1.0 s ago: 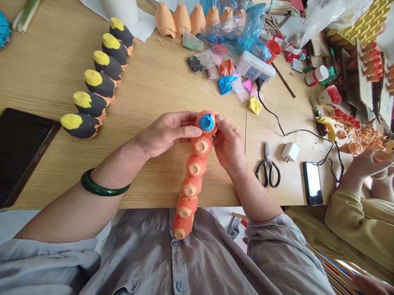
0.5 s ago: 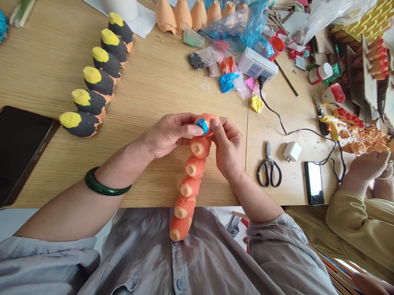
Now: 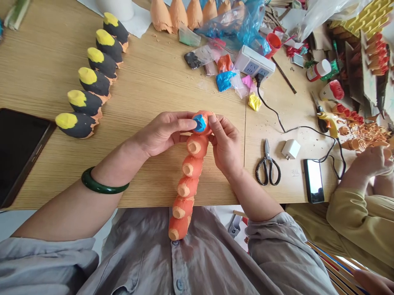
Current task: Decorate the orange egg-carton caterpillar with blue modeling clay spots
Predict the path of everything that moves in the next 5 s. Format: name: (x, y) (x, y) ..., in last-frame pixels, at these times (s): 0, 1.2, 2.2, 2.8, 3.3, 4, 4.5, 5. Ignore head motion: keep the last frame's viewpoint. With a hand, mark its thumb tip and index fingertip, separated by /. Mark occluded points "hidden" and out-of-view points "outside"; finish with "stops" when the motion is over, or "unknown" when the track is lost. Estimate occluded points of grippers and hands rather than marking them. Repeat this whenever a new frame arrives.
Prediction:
blue modeling clay patch: (199, 124) (194, 128) (194, 128) (193, 130) (196, 126) (193, 125) (193, 127) (192, 130)
left hand: (203, 122)/(204, 125) (198, 109)/(198, 123) (200, 113)/(203, 122) (201, 126)/(204, 125) (204, 133)/(209, 114) (207, 126)/(211, 117) (200, 130)/(209, 122) (196, 118)/(207, 120)
right hand: (206, 109)/(206, 126) (200, 114)/(204, 129) (200, 112)/(201, 128) (195, 119)/(197, 131) (203, 116)/(200, 129) (200, 119)/(200, 130) (195, 117)/(197, 131) (195, 117)/(197, 131)

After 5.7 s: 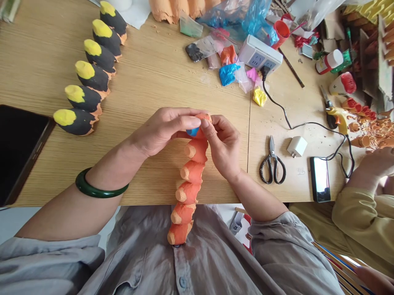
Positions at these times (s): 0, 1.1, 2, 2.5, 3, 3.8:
orange egg-carton strip: (191, 178) (191, 174) (192, 173) (194, 175) (195, 175) (200, 171)
blue modeling clay patch: (193, 129) (196, 120) (200, 122) (200, 125) (201, 126) (205, 120)
left hand: (203, 116)/(208, 123) (211, 120)/(216, 109) (189, 87)/(208, 104) (204, 130)/(212, 107) (204, 129)/(209, 117) (201, 127)/(205, 117)
right hand: (195, 115)/(198, 128) (204, 111)/(204, 123) (209, 108)/(208, 123) (205, 105)/(203, 125) (205, 107)/(204, 124) (209, 103)/(204, 116)

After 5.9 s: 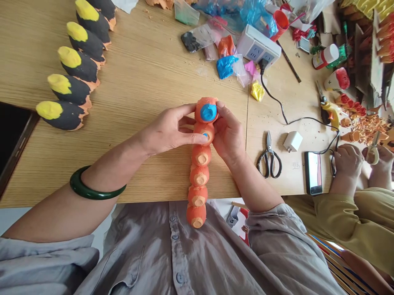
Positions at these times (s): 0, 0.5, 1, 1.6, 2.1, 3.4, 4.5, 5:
blue modeling clay patch: (208, 112) (206, 113) (203, 117) (201, 118) (204, 119) (205, 118) (203, 119) (200, 113)
left hand: (211, 141)/(214, 112) (209, 118)/(207, 95) (213, 120)/(211, 102) (205, 109)/(211, 99) (206, 105)/(209, 101) (211, 123)/(211, 102) (213, 115)/(209, 106) (205, 108)/(200, 98)
right hand: (214, 94)/(210, 108) (215, 89)/(211, 108) (211, 95)/(210, 117) (209, 99)/(208, 119) (207, 97)/(206, 116) (209, 92)/(206, 112) (204, 100)/(202, 112) (207, 98)/(203, 113)

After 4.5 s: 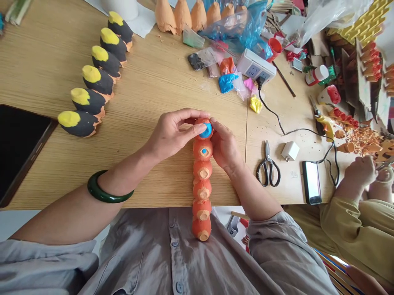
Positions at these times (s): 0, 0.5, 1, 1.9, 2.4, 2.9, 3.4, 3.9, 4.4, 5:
orange egg-carton strip: (203, 176) (201, 176) (200, 165) (203, 164) (202, 165) (201, 165) (203, 165) (201, 167) stops
blue modeling clay patch: (206, 129) (203, 123) (202, 115) (202, 120) (201, 121) (200, 120) (204, 116) (199, 118) stops
left hand: (216, 126)/(211, 118) (208, 120)/(203, 109) (208, 114)/(205, 101) (208, 124)/(205, 107) (207, 123)/(205, 109) (208, 118)/(205, 110) (209, 122)/(207, 103) (208, 118)/(207, 109) (200, 104)/(205, 105) (198, 105)/(198, 110)

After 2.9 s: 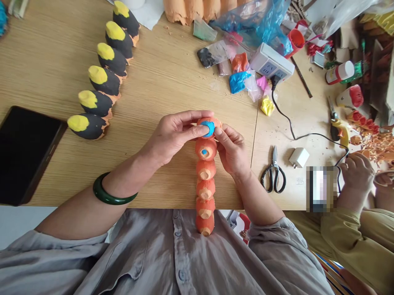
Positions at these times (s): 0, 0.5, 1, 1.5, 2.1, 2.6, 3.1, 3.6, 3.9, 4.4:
orange egg-carton strip: (206, 175) (208, 175) (207, 177) (206, 176) (206, 176) (209, 170) (209, 163) (204, 164) (205, 164) (202, 174)
blue modeling clay patch: (207, 129) (212, 125) (207, 127) (207, 128) (208, 128) (219, 120) (227, 115) (231, 115) (228, 114) (218, 124)
left hand: (216, 129)/(213, 117) (217, 134)/(216, 109) (217, 129)/(215, 116) (209, 116)/(214, 114) (207, 115)/(206, 119) (218, 146)/(225, 141) (219, 153)/(227, 136) (217, 146)/(230, 133) (210, 131)/(216, 114) (217, 125)/(212, 106)
right hand: (213, 124)/(211, 134) (220, 120)/(214, 132) (213, 123)/(213, 135) (212, 121)/(212, 134) (213, 122)/(212, 133) (224, 110)/(216, 121) (229, 110)/(226, 114) (231, 110)/(226, 114) (231, 110)/(227, 117) (223, 119)/(216, 125)

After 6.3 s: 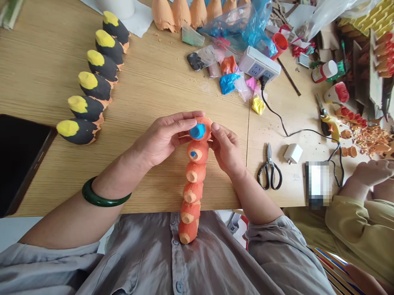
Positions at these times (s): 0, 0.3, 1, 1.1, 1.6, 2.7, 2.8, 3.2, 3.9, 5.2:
orange egg-carton strip: (195, 179) (193, 179) (193, 179) (194, 179) (194, 179) (195, 178) (195, 178) (196, 176) (195, 175) (203, 176)
blue modeling clay patch: (197, 131) (193, 131) (192, 132) (193, 131) (193, 128) (198, 125) (198, 126) (201, 126) (201, 125) (210, 126)
left hand: (200, 119)/(203, 115) (200, 113)/(202, 119) (200, 122)/(204, 123) (205, 126)/(205, 120) (206, 132)/(209, 113) (203, 129)/(209, 105) (207, 133)/(210, 105) (208, 136)/(208, 105) (208, 130)/(210, 106) (212, 132)/(207, 117)
right hand: (206, 120)/(207, 138) (201, 125)/(205, 145) (200, 124)/(201, 143) (201, 123)/(202, 142) (201, 123)/(203, 142) (206, 121)/(203, 136) (207, 120)/(205, 135) (207, 118)/(203, 132) (209, 118)/(205, 132) (212, 113)/(207, 127)

